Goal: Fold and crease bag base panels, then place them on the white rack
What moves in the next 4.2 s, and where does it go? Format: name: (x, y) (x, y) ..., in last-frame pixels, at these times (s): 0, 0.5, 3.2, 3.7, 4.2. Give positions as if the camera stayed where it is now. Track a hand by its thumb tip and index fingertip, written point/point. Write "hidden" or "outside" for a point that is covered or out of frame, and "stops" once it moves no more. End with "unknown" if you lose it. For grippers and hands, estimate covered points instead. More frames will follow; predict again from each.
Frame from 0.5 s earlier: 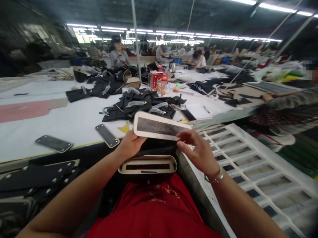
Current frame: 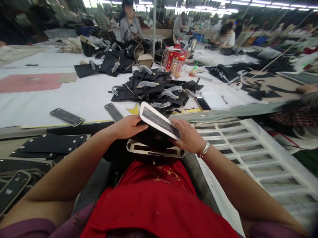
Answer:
white-edged gray base panel: (160, 122) (152, 138) (162, 147) (158, 150) (155, 151)
black handbag body with cream lining: (155, 149) (155, 149) (169, 143) (160, 152) (159, 141)
left hand: (147, 128)/(151, 124) (126, 133)/(127, 129) (145, 144)/(143, 136) (131, 145)/(128, 149) (132, 145)/(128, 150)
right hand: (172, 139)/(171, 121) (164, 149)/(160, 130) unknown

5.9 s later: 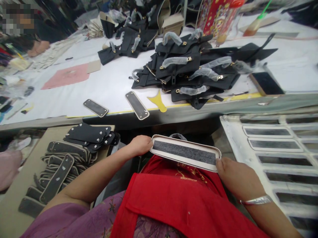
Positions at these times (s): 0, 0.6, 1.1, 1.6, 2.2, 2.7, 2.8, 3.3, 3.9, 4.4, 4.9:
white-edged gray base panel: (185, 153) (185, 151) (180, 152) (180, 152) (180, 152) (178, 152) stops
black handbag body with cream lining: (186, 144) (186, 143) (181, 144) (182, 144) (181, 143) stops
left hand: (151, 141)/(149, 147) (155, 142)/(148, 146) (158, 143)/(148, 146) (158, 143)/(148, 146) (156, 143)/(148, 148) (207, 178)/(217, 167) (209, 177)/(217, 166) (208, 176)/(215, 165) (206, 176)/(212, 165) stops
right hand: (219, 165)/(220, 170) (218, 161)/(220, 170) (219, 160)/(221, 169) (219, 161)/(220, 168) (216, 157)/(222, 166) (219, 158)/(223, 167) (220, 158)/(224, 169) (220, 158)/(224, 169) (220, 155)/(222, 165) (220, 161)/(224, 166) (219, 160)/(224, 167)

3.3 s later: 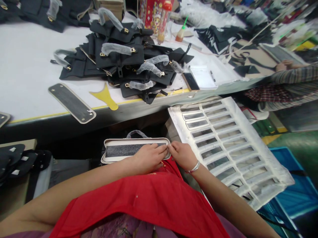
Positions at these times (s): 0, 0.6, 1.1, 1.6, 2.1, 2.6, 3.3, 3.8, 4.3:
white-edged gray base panel: (134, 150) (133, 149) (134, 150) (134, 150) (133, 150) (136, 150) (139, 148) (138, 150) (142, 152)
black handbag body with cream lining: (136, 141) (135, 140) (135, 141) (135, 141) (134, 141) (137, 141) (138, 139) (139, 141) (150, 142)
left hand: (162, 163)/(167, 152) (161, 164)/(164, 152) (162, 164)/(164, 153) (162, 164)/(164, 152) (162, 165)/(165, 153) (161, 168)/(163, 155) (107, 145)/(99, 150) (128, 141)/(129, 129) (144, 145)/(147, 145)
right hand: (169, 145)/(173, 153) (169, 143)/(171, 150) (170, 147)/(173, 150) (169, 147)/(173, 151) (169, 145)/(171, 148) (165, 147)/(171, 151) (160, 144)/(169, 150) (163, 145)/(165, 136) (161, 145)/(159, 145)

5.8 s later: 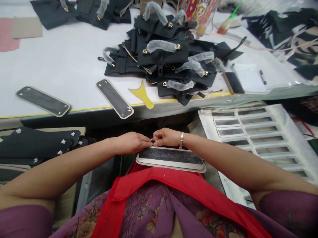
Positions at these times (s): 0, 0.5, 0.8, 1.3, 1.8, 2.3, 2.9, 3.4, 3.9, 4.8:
white-edged gray base panel: (170, 157) (174, 153) (175, 158) (176, 157) (176, 153) (174, 147) (171, 148) (171, 145) (171, 148) (172, 149)
black handbag body with cream lining: (171, 149) (170, 143) (175, 149) (177, 149) (177, 145) (174, 140) (171, 140) (172, 136) (171, 139) (172, 140)
left hand: (146, 148)/(150, 150) (151, 150)/(152, 148) (182, 171)/(184, 161) (188, 169)/(183, 168) (185, 162)/(182, 162) (183, 158)/(181, 157) (172, 155)/(170, 157) (161, 150)/(157, 151) (158, 157)/(155, 156) (155, 153)/(156, 154)
right hand: (154, 146)/(159, 143) (182, 146)/(186, 145) (203, 171)/(202, 163) (201, 168)/(201, 169) (198, 163)/(196, 175) (188, 159)/(186, 165) (179, 155)/(176, 164) (167, 151)/(163, 159) (163, 154)/(159, 163) (155, 155)/(156, 165)

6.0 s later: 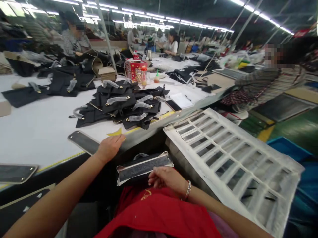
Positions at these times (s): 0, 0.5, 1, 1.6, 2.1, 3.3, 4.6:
white-edged gray base panel: (144, 168) (150, 164) (152, 164) (153, 170) (151, 169) (145, 168) (143, 170)
black handbag body with cream lining: (143, 161) (152, 173) (154, 172) (155, 177) (153, 176) (142, 162) (141, 163)
yellow Y-shaped creasing tool: (116, 134) (181, 146) (170, 156) (172, 159) (169, 158) (182, 164) (174, 166)
left hand: (122, 144)/(127, 138) (165, 154)/(166, 151) (164, 142)/(164, 146) (164, 151)/(162, 159) (161, 155)/(155, 163) (174, 173)/(166, 151) (172, 176)/(164, 150)
right hand: (152, 166)/(150, 177) (181, 142)/(178, 148) (167, 145)/(171, 151) (164, 150)/(168, 153) (159, 151)/(164, 153) (179, 155)/(181, 159) (170, 156)/(173, 160)

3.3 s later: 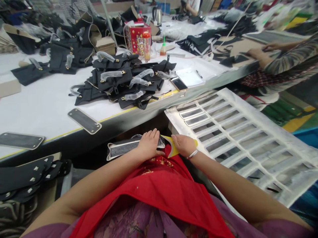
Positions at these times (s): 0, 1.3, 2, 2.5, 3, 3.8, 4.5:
yellow Y-shaped creasing tool: (175, 147) (164, 147) (162, 143) (175, 126) (178, 165) (176, 154) (177, 149)
left hand: (164, 154)/(159, 132) (160, 157)/(155, 131) (157, 149)/(154, 130) (152, 151)/(150, 135) (155, 158)/(152, 135) (166, 139)/(161, 135) (165, 135)/(162, 137)
right hand: (172, 136)/(175, 142) (161, 138)/(166, 142) (156, 133)/(161, 135) (171, 120)/(168, 126) (173, 151)/(175, 155) (168, 150)/(169, 151) (167, 147)/(169, 143)

